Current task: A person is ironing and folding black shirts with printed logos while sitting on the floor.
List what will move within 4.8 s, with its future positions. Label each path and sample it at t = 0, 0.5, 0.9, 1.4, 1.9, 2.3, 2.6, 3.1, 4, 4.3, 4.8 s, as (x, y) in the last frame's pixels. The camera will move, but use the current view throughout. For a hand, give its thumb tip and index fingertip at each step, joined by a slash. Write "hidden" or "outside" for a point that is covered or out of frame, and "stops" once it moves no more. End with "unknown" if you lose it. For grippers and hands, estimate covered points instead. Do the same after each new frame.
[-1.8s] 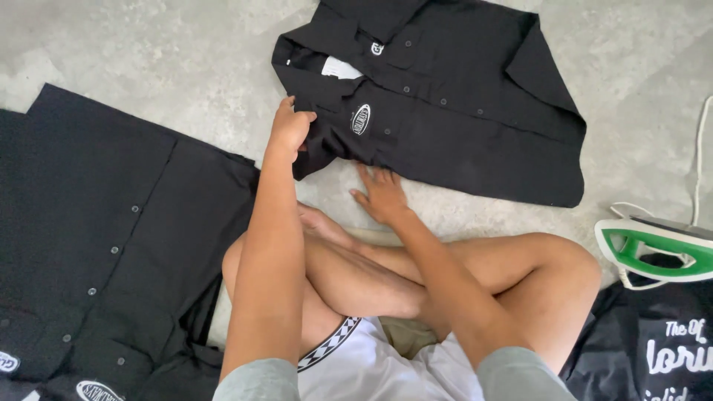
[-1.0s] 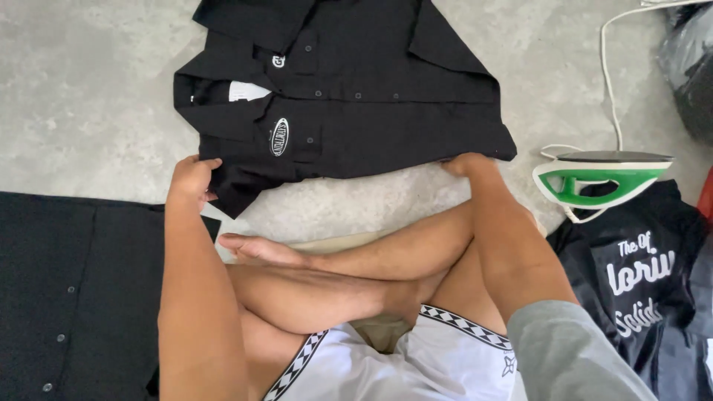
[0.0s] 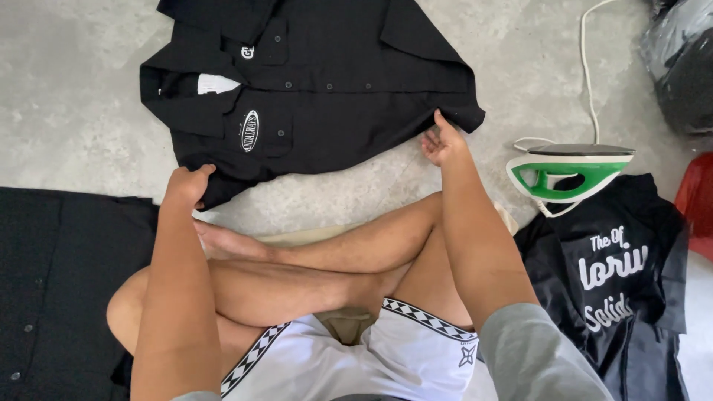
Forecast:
black button-up shirt with oval logo: (315, 91) (319, 86) (320, 83) (327, 82) (328, 92) (323, 72) (322, 43) (312, 38) (312, 61) (311, 57) (330, 55)
left hand: (214, 166)/(192, 176) (225, 147)/(215, 146) (230, 146)/(220, 144) (228, 160)/(219, 163) (258, 161)/(244, 134) (264, 97)/(246, 77) (251, 40)/(231, 17) (225, 154)/(207, 179) (221, 193)/(222, 189) (225, 201)/(214, 187) (339, 166)/(333, 140)
right hand: (436, 110)/(437, 125) (438, 91)/(429, 108) (423, 102)/(415, 101) (491, 123)/(482, 130) (386, 138)/(399, 108) (362, 90)/(378, 69) (362, 54)/(376, 19) (261, 177)/(265, 155) (290, 171)/(296, 172) (322, 212)/(331, 201) (469, 132)/(494, 132)

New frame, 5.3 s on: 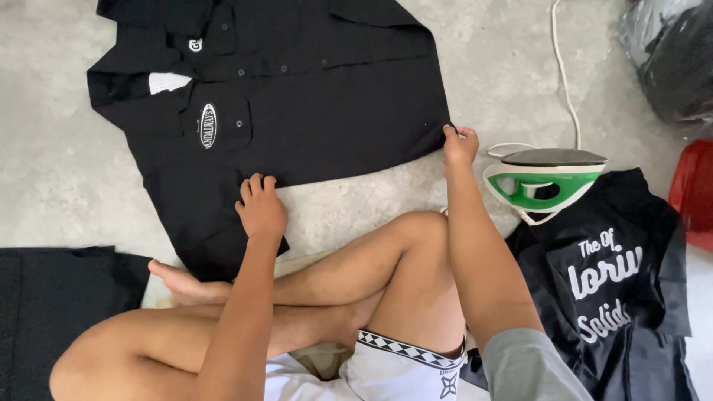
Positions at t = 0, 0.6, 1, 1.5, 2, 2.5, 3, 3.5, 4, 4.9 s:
black button-up shirt with oval logo: (273, 87) (273, 92) (269, 91) (269, 88) (268, 85) (265, 85) (266, 86) (263, 97) (265, 103) (251, 114)
left hand: (274, 200)/(272, 185) (304, 194)/(286, 172) (302, 197)/(285, 174) (301, 196)/(283, 173) (301, 194)/(283, 172) (300, 193)/(282, 171) (301, 195)/(282, 171) (290, 210)/(281, 180) (198, 229)/(177, 228) (185, 225)/(171, 199)
right hand: (445, 127)/(453, 131) (400, 151)/(423, 132) (386, 146)/(403, 118) (408, 144)/(427, 129) (384, 136)/(396, 114) (429, 125)/(463, 119) (385, 126)/(409, 98) (357, 165)/(360, 123) (292, 232)/(282, 208) (283, 195)/(280, 166)

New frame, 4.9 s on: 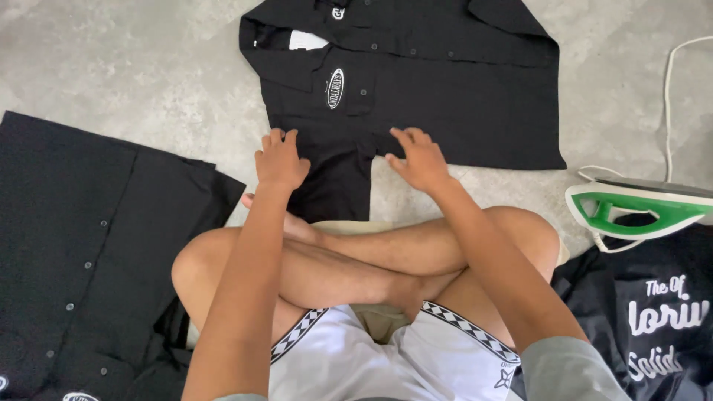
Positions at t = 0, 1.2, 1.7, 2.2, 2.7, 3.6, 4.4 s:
black button-up shirt with oval logo: (399, 74) (399, 54) (394, 55) (405, 57) stops
left hand: (301, 160)/(293, 135) (346, 174)/(332, 126) (440, 173)/(435, 143) (441, 179)/(432, 152) (440, 181)/(431, 154) (438, 181)/(431, 156) (495, 191)/(487, 168)
right hand: (390, 158)/(393, 131) (387, 177)/(381, 159) (531, 145)/(562, 149) (551, 145)/(547, 156) (566, 158)/(572, 148) (467, 166)/(484, 152) (589, 218)/(582, 212)

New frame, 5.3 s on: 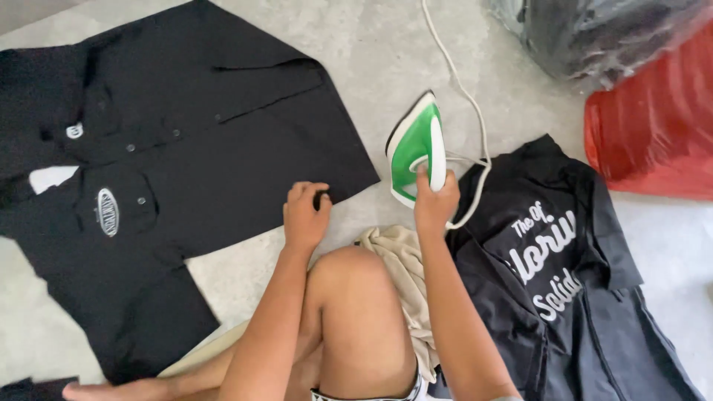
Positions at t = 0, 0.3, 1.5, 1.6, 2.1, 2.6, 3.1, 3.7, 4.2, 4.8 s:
green and white iron: (417, 150) (301, 158) (281, 138) (282, 133) (283, 122) (278, 117) (282, 134) (310, 151) (308, 163) (290, 126)
left hand: (324, 196)/(326, 188) (264, 235)/(256, 223) stops
right hand: (421, 168)/(433, 180) (305, 165)/(332, 155) (277, 144)/(304, 127) (280, 136)/(307, 119) (269, 113)/(307, 113) (263, 104)/(302, 107) (270, 138)/(299, 116) (307, 157)/(333, 138) (301, 167)/(330, 150) (282, 126)/(320, 118)

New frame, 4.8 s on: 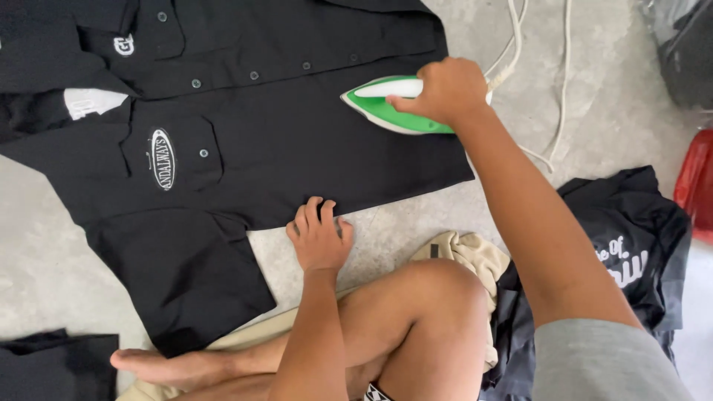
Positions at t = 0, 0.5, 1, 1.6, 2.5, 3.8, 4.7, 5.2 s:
green and white iron: (403, 105) (413, 138) (431, 95) (428, 123) (406, 101) (380, 90) (370, 161) (346, 93)
left hand: (337, 220)/(330, 206) (340, 222)/(332, 207) (340, 220)/(332, 205) (340, 223)/(332, 207) (340, 221)/(332, 205) (339, 220)/(332, 205) (329, 254)/(323, 224) (331, 250)/(324, 219)
right hand: (389, 99)/(438, 101) (401, 147)/(445, 142) (418, 95)/(462, 79) (418, 124)/(458, 117) (390, 100)/(435, 93) (367, 91)/(400, 72) (357, 175)/(386, 149) (327, 88)/(374, 81)

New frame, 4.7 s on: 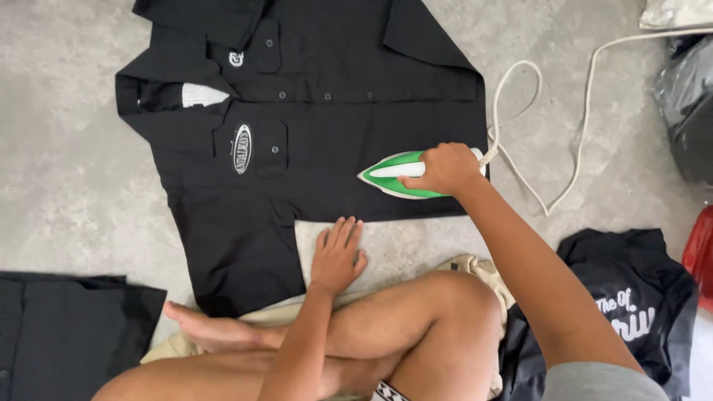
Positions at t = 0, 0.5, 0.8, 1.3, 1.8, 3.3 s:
green and white iron: (411, 175) (399, 119) (395, 165) (396, 194) (387, 121) (344, 131)
left hand: (360, 251)/(361, 223) (363, 248)/(361, 220) (360, 251)/(360, 223) (345, 239)/(324, 215) (346, 236)/(327, 213) (327, 258)/(317, 223)
right hand: (400, 183)/(425, 168) (386, 112)/(423, 113) (384, 173)/(410, 157) (387, 204)/(413, 186) (373, 112)/(411, 111) (325, 112)/(365, 123)

